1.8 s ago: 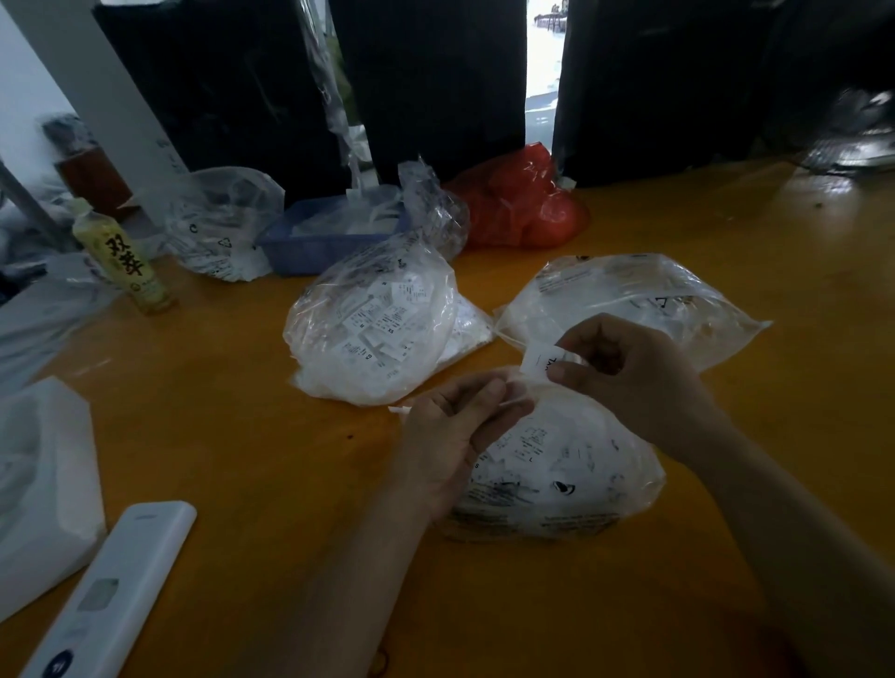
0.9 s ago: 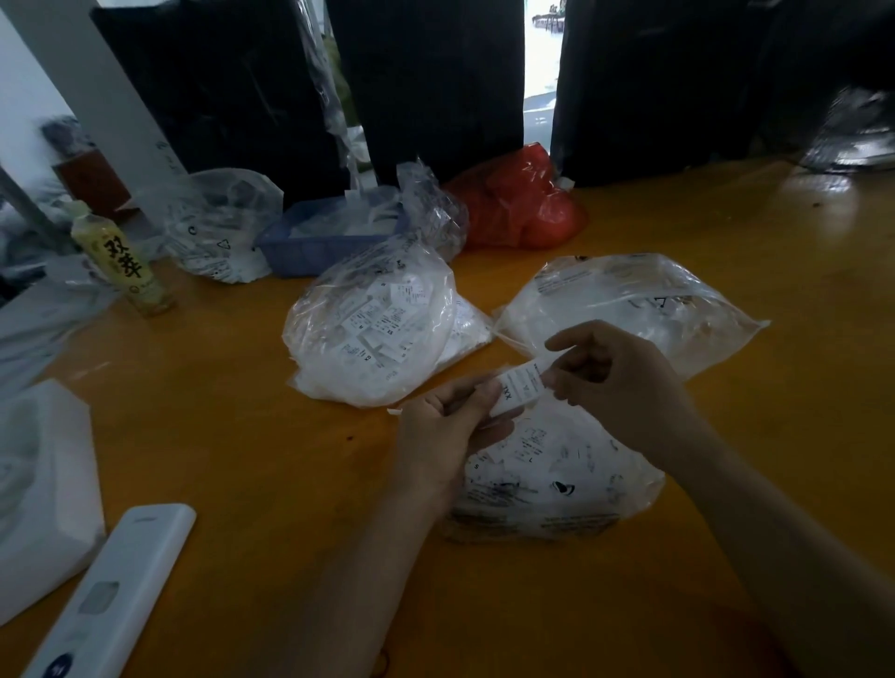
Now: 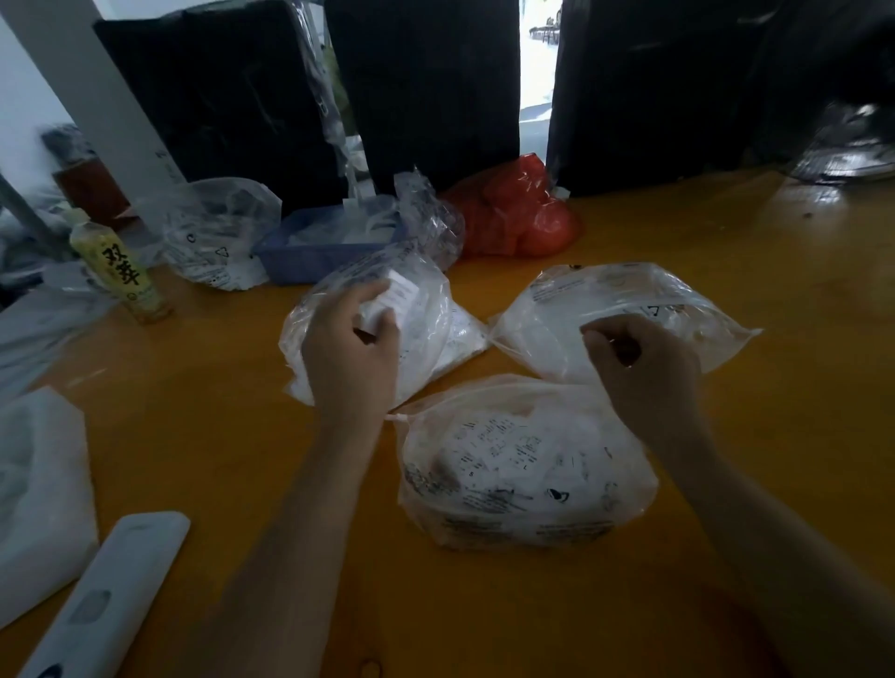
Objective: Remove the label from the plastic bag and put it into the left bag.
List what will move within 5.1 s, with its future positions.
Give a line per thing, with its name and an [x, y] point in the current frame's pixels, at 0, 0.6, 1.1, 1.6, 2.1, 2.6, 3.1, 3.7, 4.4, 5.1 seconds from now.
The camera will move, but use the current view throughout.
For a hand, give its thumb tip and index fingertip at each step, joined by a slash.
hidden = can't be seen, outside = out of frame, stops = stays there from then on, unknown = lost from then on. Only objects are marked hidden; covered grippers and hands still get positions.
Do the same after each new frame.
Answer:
small clear plastic pouch: hidden hidden hidden hidden hidden [500, 384] [478, 370] [471, 373] [476, 380] [483, 388]
small white printed label: hidden hidden hidden hidden hidden hidden hidden hidden [536, 345] [518, 382]
left hand: [387, 309]/[384, 279] [398, 323]/[412, 302] [447, 325]/[471, 315] [477, 387]/[502, 383] [479, 390]/[506, 384] [515, 380]/[520, 372] [471, 376]/[471, 358] [463, 374]/[466, 361] [475, 381]/[479, 367] [487, 381]/[487, 369]
right hand: [590, 332]/[584, 324] [602, 346]/[602, 322] [610, 320]/[621, 339] [608, 338]/[599, 317] [617, 354]/[605, 305] [517, 376]/[511, 340] [495, 438]/[488, 411] [505, 410]/[510, 416] [555, 337]/[549, 335] [541, 374]/[529, 369]

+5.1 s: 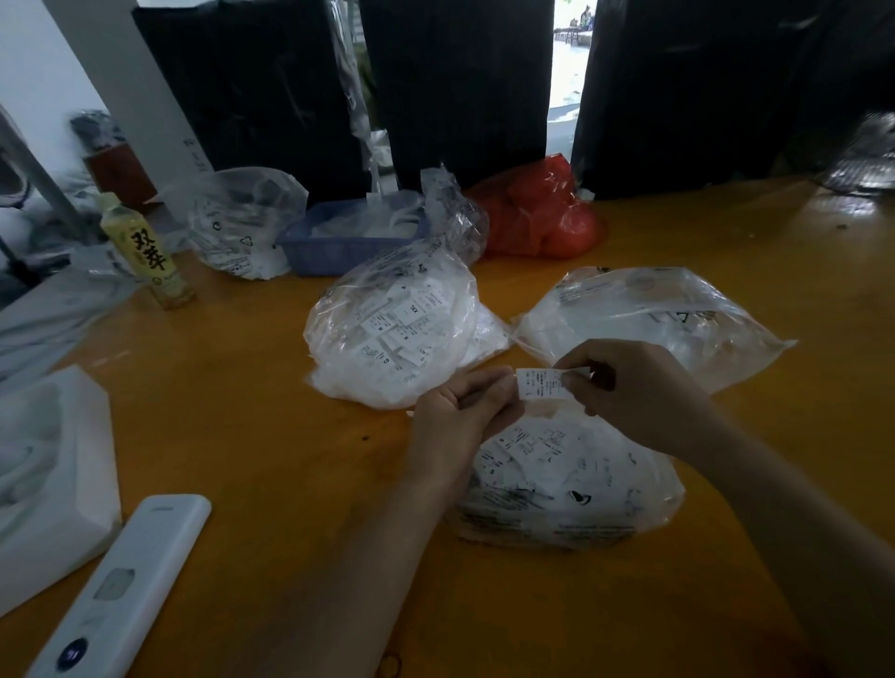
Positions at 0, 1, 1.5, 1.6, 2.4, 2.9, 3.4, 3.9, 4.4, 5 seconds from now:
small clear plastic pouch: [509, 387] [516, 398] [518, 397] [515, 400] [506, 350] hidden hidden hidden hidden hidden
small white printed label: [544, 383] [547, 390] [526, 393] [520, 399] [506, 350] hidden hidden hidden hidden hidden
left hand: [514, 380]/[513, 368] [515, 385]/[510, 378] [517, 381]/[513, 374] [519, 380]/[513, 374] [496, 357]/[496, 322] [413, 329]/[430, 310] [419, 311]/[441, 292] [537, 365]/[538, 368] [519, 385]/[525, 382] [540, 383]/[523, 340]
right hand: [568, 375]/[555, 370] [570, 373]/[567, 373] [545, 374]/[550, 371] [532, 382]/[532, 379] [569, 343]/[567, 336] [625, 363]/[632, 345] [645, 329]/[644, 335] [561, 375]/[563, 367] [546, 382]/[549, 387] [551, 371]/[538, 396]

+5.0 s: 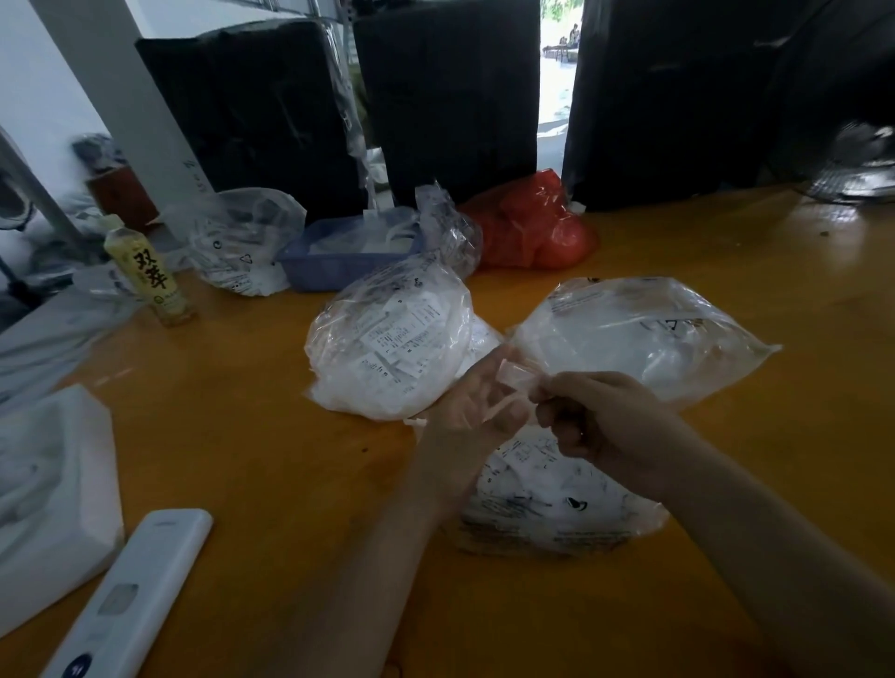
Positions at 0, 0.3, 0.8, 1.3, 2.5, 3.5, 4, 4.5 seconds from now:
small clear plastic pouch: [516, 380] [493, 382] [501, 385] [501, 389] [504, 397] [515, 391] hidden hidden
small white printed label: hidden hidden [542, 397] [554, 365] [534, 388] [515, 391] hidden hidden
left hand: [533, 391]/[516, 350] [509, 380]/[505, 390] [514, 396]/[501, 392] [498, 384]/[507, 382] [500, 383]/[513, 379] [506, 387]/[518, 370] [391, 337]/[396, 332] [415, 340]/[428, 316]
right hand: [543, 380]/[532, 404] [536, 387]/[537, 413] [545, 389]/[551, 382] [569, 363]/[570, 345] [552, 382]/[548, 371] [542, 377]/[549, 364] [630, 382]/[626, 368] [637, 374]/[633, 377]

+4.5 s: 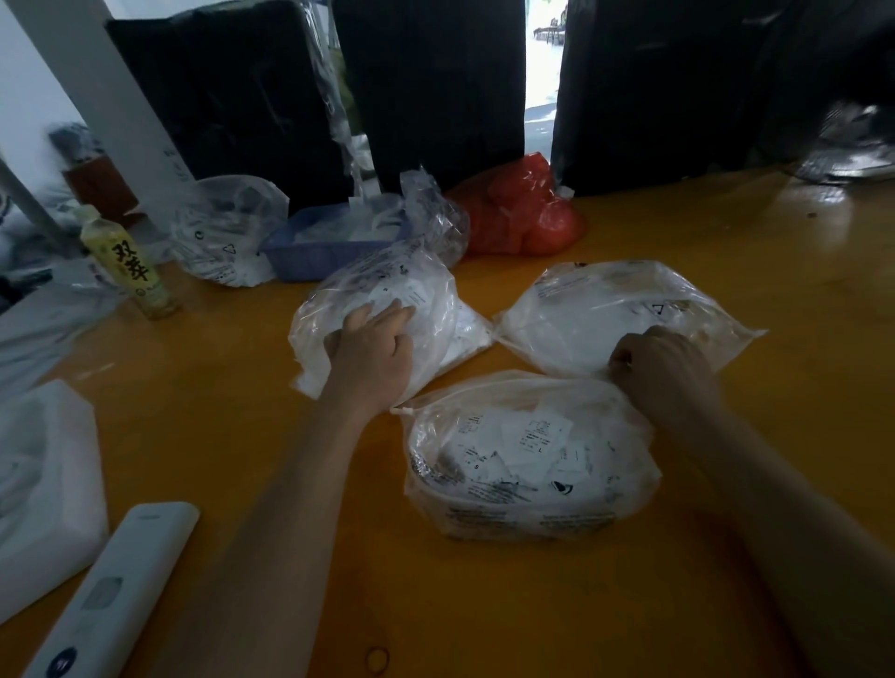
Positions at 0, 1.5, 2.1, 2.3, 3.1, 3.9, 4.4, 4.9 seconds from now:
small clear plastic pouch: hidden [505, 387] [508, 390] [495, 392] [514, 390] [504, 399] [505, 396] [494, 403]
small white printed label: hidden hidden hidden hidden [544, 371] [519, 392] [514, 385] [495, 402]
left hand: [400, 327]/[413, 304] [507, 382]/[517, 386] [492, 389]/[487, 379] [495, 393]/[493, 376] [485, 381]/[496, 374] [497, 386]/[507, 376] [501, 388]/[504, 375] [492, 380]/[497, 371]
right hand: [623, 358]/[620, 361] [521, 375]/[519, 376] [530, 379]/[540, 394] [535, 447]/[529, 420] [538, 378]/[553, 370] [533, 383]/[521, 373] [524, 384]/[530, 339] [509, 399]/[503, 387]

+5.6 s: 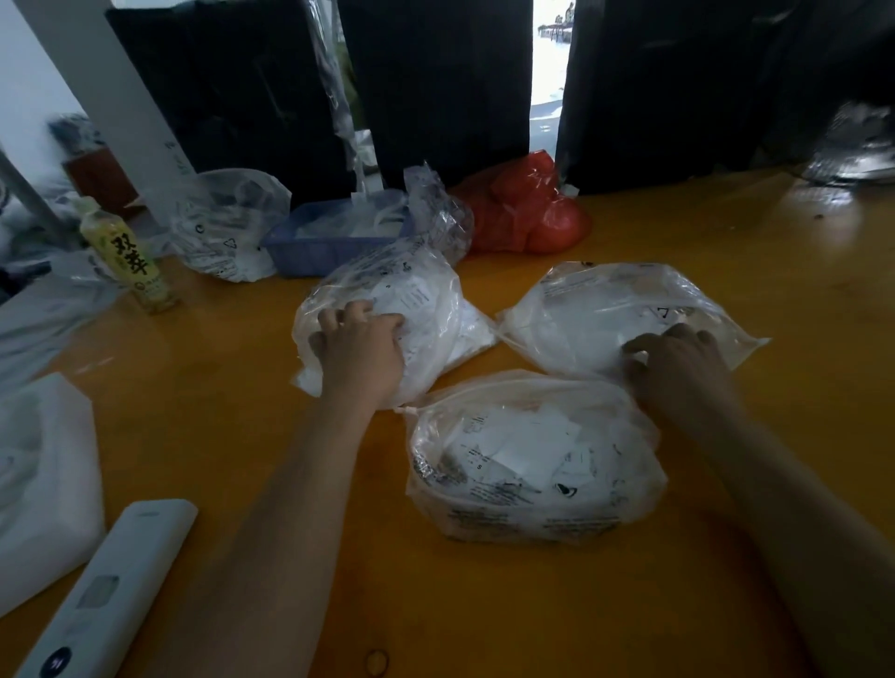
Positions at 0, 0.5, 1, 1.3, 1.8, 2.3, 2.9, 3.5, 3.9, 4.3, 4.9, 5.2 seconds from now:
small clear plastic pouch: hidden hidden hidden [516, 386] [504, 389] [481, 385] [490, 381] [501, 390] [512, 393] [510, 397] [508, 403] [505, 404]
small white printed label: hidden hidden hidden hidden hidden hidden [541, 359] [552, 338] [533, 351] [527, 361] [519, 382] [508, 401]
left hand: [386, 331]/[400, 313] [381, 330]/[410, 296] [502, 374]/[516, 357] [515, 380]/[523, 382] [514, 390]/[508, 388] [482, 384]/[481, 383] [494, 387]/[489, 381] [495, 382]/[503, 378] [515, 395]/[518, 379] [512, 386]/[517, 378] [506, 389]/[509, 376] [504, 385]/[507, 372]
right hand: [630, 359]/[628, 348] [601, 364]/[600, 334] [578, 335]/[573, 352] [527, 380]/[538, 409] [536, 364]/[540, 383] [527, 447]/[518, 413] [554, 354]/[556, 374] [560, 354]/[560, 334] [541, 351]/[554, 380] [536, 357]/[544, 382] [533, 373]/[533, 359] [527, 387]/[523, 374]

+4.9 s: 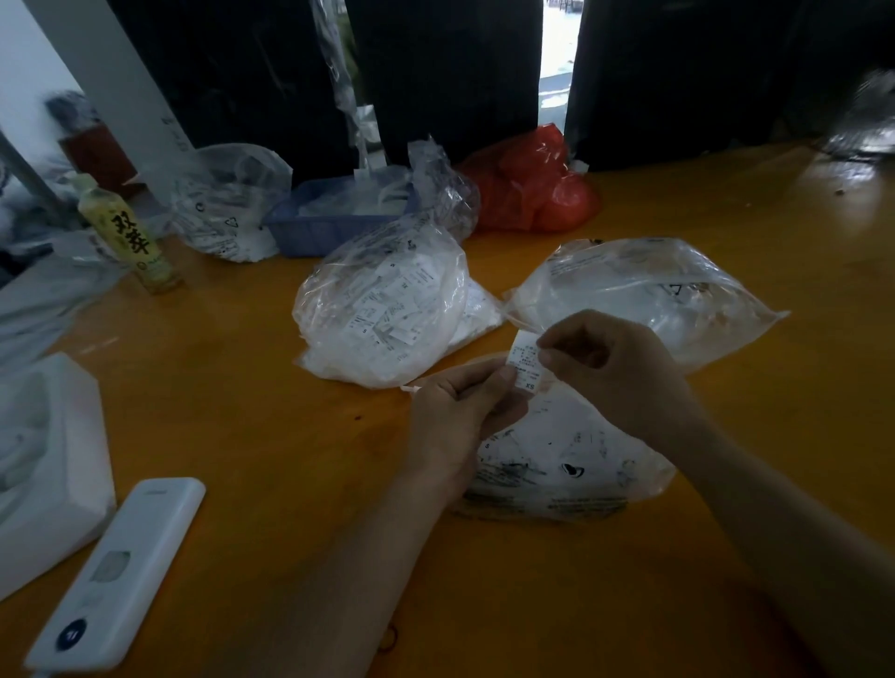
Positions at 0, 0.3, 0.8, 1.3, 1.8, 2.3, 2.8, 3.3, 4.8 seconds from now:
small clear plastic pouch: [516, 383] [513, 384] [513, 356] hidden hidden hidden hidden hidden hidden
small white printed label: [527, 362] [516, 382] [513, 356] hidden hidden hidden hidden hidden hidden
small clear plastic pouch: hidden hidden hidden hidden hidden [556, 352] [520, 365] [499, 363] [504, 372]
left hand: [514, 369]/[518, 356] [512, 365]/[515, 352] [500, 355]/[492, 324] [387, 314]/[418, 289] [381, 312]/[411, 265] [536, 351]/[532, 326] [522, 371]/[520, 363] [515, 372]/[497, 350] [508, 371]/[507, 359]
right hand: [542, 352]/[542, 339] [536, 367]/[532, 354] [563, 330]/[560, 329] [644, 336]/[640, 328] [623, 335]/[624, 330] [576, 334]/[576, 350] [536, 372]/[545, 353] [667, 313]/[661, 304] [547, 409]/[548, 409]

